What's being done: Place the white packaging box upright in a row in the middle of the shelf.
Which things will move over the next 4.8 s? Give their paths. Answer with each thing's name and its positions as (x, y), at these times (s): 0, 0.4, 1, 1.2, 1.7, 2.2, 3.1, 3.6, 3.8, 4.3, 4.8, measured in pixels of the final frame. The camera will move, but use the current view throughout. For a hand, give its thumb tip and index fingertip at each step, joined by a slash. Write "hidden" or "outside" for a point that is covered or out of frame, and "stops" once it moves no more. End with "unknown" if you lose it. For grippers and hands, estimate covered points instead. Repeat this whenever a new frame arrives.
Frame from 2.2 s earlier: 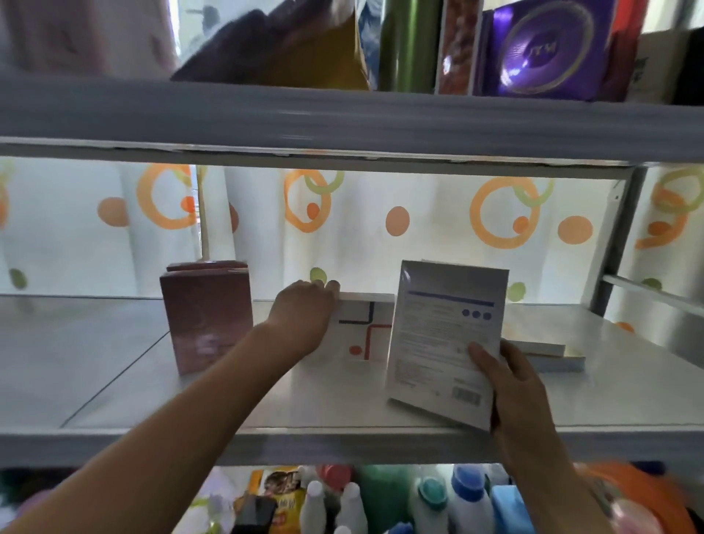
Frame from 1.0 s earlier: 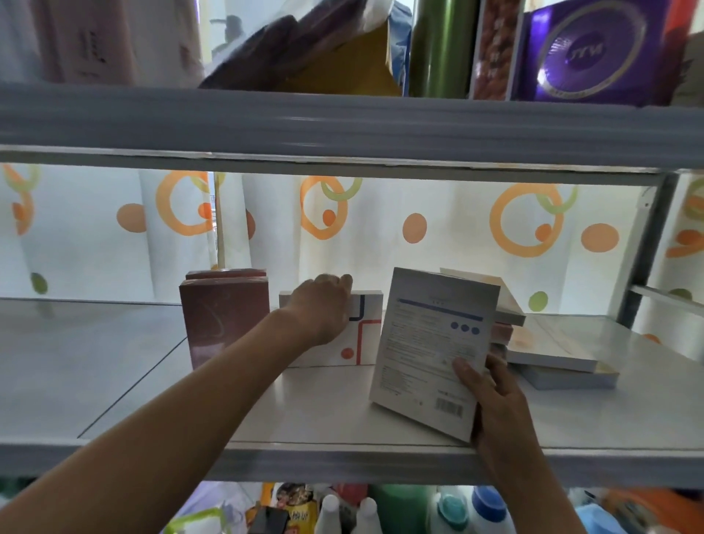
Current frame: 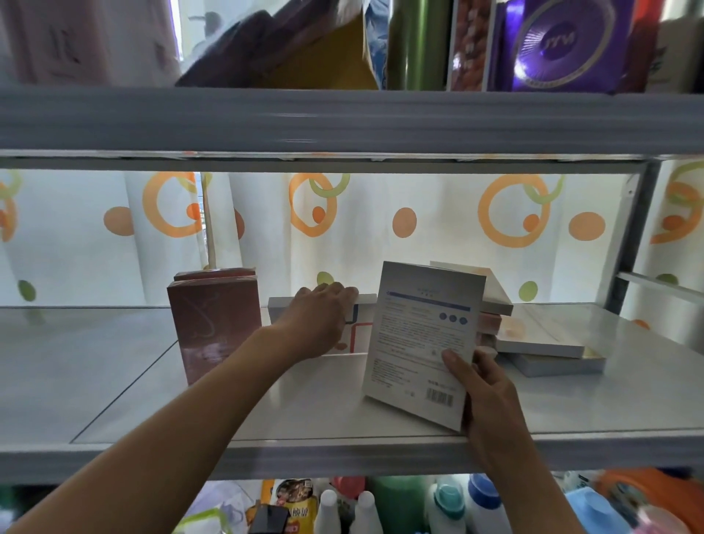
white box with red and blue lines: (323, 325) (324, 327) (327, 326) (326, 327) (328, 329) (298, 355) stops
white Romeson box with blue band: (424, 345) (424, 345) (425, 345) (424, 346) (424, 344) (422, 343) (408, 318) (353, 318) (341, 330) (355, 328) (387, 325)
left hand: (351, 313)/(357, 297) (355, 308)/(356, 294) (356, 301)/(353, 287) (353, 307)/(355, 269) (349, 327)/(356, 287) (347, 350)/(358, 327) (445, 351)/(416, 330) (338, 334)/(318, 315) (326, 347)/(312, 330) (329, 351)/(324, 330) (364, 345)/(364, 328)
right hand: (445, 360)/(443, 348) (446, 362)/(444, 349) (445, 363)/(443, 351) (445, 363)/(442, 353) (446, 359)/(442, 348) (445, 359)/(441, 346) (437, 358)/(422, 334) (420, 344)/(410, 335) (423, 313)/(405, 303) (411, 333)/(402, 328) (454, 334)/(450, 336)

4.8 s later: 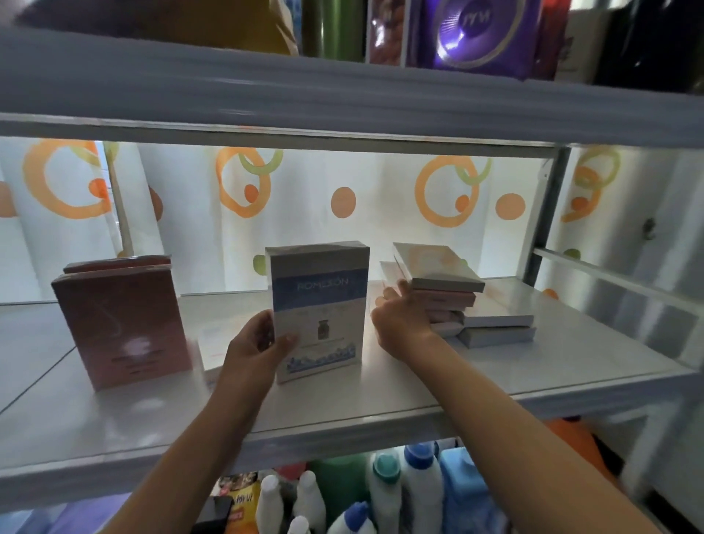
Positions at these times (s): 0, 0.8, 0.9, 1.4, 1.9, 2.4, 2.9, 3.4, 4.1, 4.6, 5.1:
white Romeson box with blue band: (319, 312) (386, 292) (389, 290) (399, 285) stops
white Kangaroo Mommy box: (437, 266) (437, 266) (437, 266) (437, 266) (492, 266) (516, 271) (585, 333) (628, 334) (685, 356) (653, 362) (536, 326)
left hand: (295, 334)/(295, 316) (363, 307)/(365, 298) (366, 306)/(368, 296) (377, 301)/(378, 288) (384, 293)/(381, 289) (360, 287)/(355, 265) (545, 329)/(548, 334) (593, 360)/(578, 335) (656, 382)/(628, 356) (612, 360)/(609, 331) (504, 342)/(502, 319)
right hand: (389, 315)/(385, 316) (441, 317)/(437, 318) (445, 317)/(441, 318) (454, 329)/(444, 315) (475, 281)/(534, 256) (506, 285)/(549, 272) (562, 394)/(661, 355) (586, 435)/outside outside/(654, 397) (652, 410)/(641, 404) (557, 359)/(550, 346)

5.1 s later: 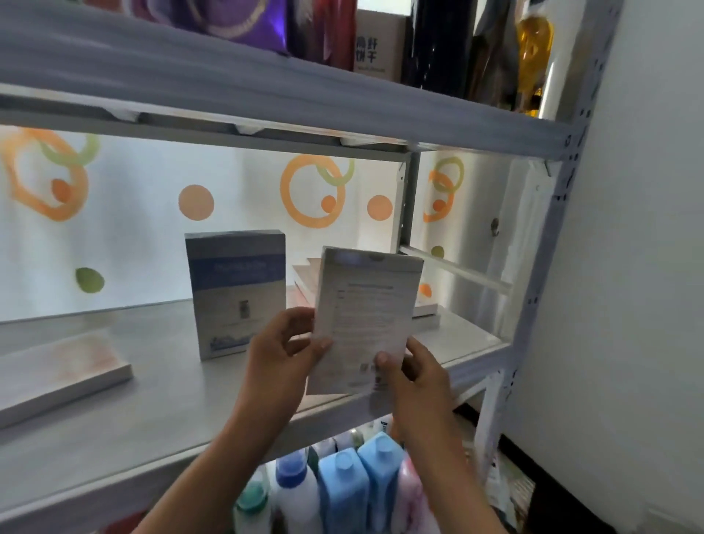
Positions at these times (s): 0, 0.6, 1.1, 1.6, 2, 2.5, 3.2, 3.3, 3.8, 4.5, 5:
white Kangaroo Mommy box: (363, 322) (281, 328) (364, 329) (440, 294) (481, 292) (502, 287) (508, 283) (508, 285) (486, 271) stops
pink gradient box: (313, 270) (313, 270) (313, 270) (313, 270) (313, 270) (313, 270) (313, 270) (313, 270) (313, 270) (345, 286) (361, 292)
left hand: (331, 342)/(327, 318) (265, 354)/(266, 338) (349, 370)/(340, 340) (402, 340)/(405, 324) (441, 328)/(440, 322) (456, 321)/(461, 327) (463, 322)/(460, 316) (461, 320)/(458, 313) (409, 316)/(426, 298) (356, 332)/(370, 292) (342, 313)/(349, 282)
right hand: (384, 352)/(379, 340) (305, 346)/(328, 313) (347, 363)/(347, 355) (446, 324)/(450, 306) (493, 327)/(498, 319) (489, 340)/(480, 330) (488, 345)/(487, 322) (487, 344)/(488, 322) (480, 321)/(471, 309) (408, 323)/(399, 315) (392, 313)/(420, 268)

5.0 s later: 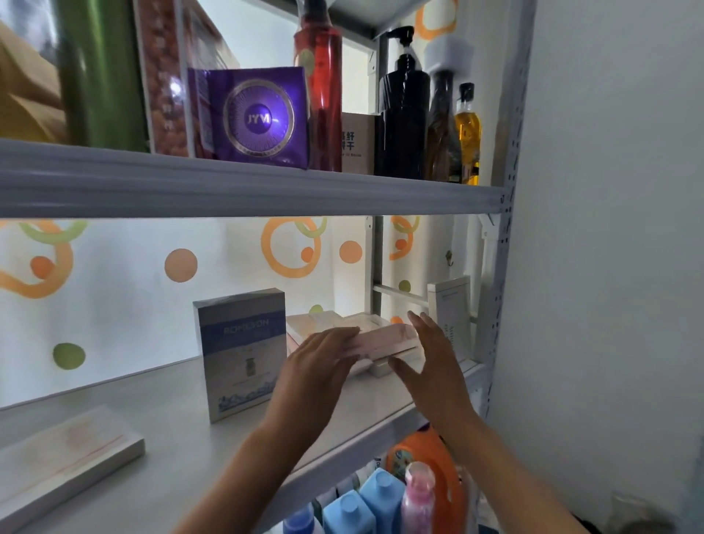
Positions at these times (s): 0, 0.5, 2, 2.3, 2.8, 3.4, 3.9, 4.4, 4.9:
pink gradient box: (376, 342) (387, 374) (419, 360) (425, 358) (368, 392) (165, 436) outside outside outside
left hand: (353, 360)/(357, 332) (365, 356)/(344, 326) (394, 378)/(403, 376) (397, 367)/(403, 364) (381, 453)/(376, 441) (58, 488)/(71, 478) outside outside outside
right hand: (389, 353)/(407, 311) (415, 377)/(408, 370) (475, 345)/(458, 336) (484, 357)/(458, 350) (402, 394)/(386, 355) (172, 408)/(187, 370) outside outside outside

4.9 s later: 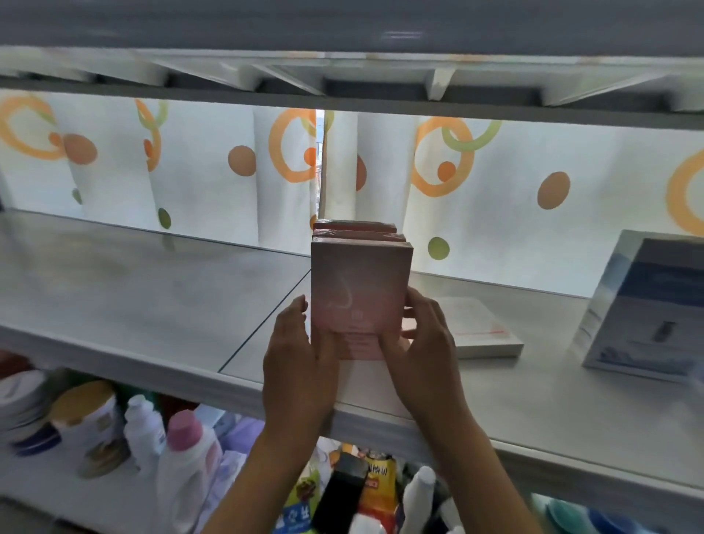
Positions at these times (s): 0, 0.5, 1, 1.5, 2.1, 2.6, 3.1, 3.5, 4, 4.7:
left hand: (329, 313)/(307, 292) (342, 321)/(300, 275) (592, 383)/(607, 314) outside outside outside outside outside outside outside
right hand: (382, 318)/(396, 282) (390, 321)/(417, 289) (630, 372)/(624, 352) outside outside outside outside outside outside outside

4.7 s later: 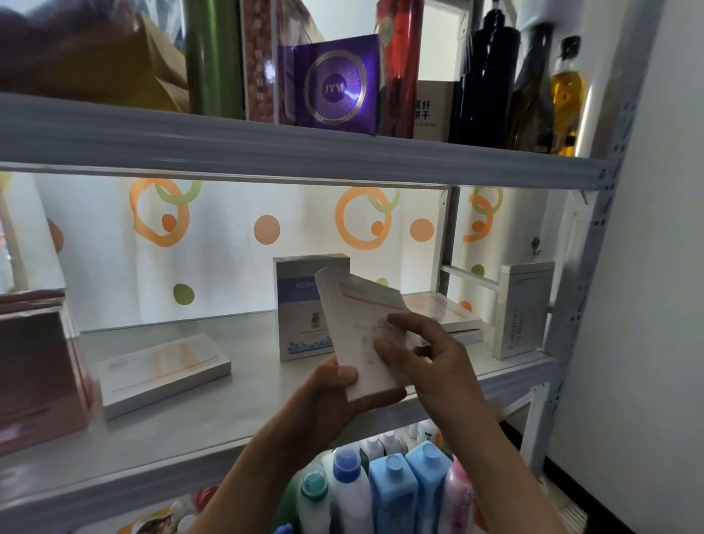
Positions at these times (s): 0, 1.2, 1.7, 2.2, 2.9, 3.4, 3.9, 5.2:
white box with red and blue lines: (164, 372) (164, 372) (177, 370) (202, 339) (216, 326) (228, 314) (241, 312) (198, 321)
white box with red and blue lines: (366, 333) (277, 375) (299, 367) (262, 376) (225, 374) (210, 368) (212, 368) (217, 363)
left hand: (370, 381)/(388, 342) (193, 383)/(211, 349) (193, 376)/(182, 378) (205, 308)/(211, 309) (244, 303)/(246, 313) (237, 326)/(238, 312) (259, 328)/(247, 301) (271, 332)/(257, 299)
right hand: (381, 340)/(389, 317) (316, 353)/(313, 347) (342, 370)/(329, 352) (310, 379)/(294, 358) (278, 365)/(270, 357) (261, 352)/(254, 348) (255, 373)/(257, 351) (262, 351)/(266, 346)

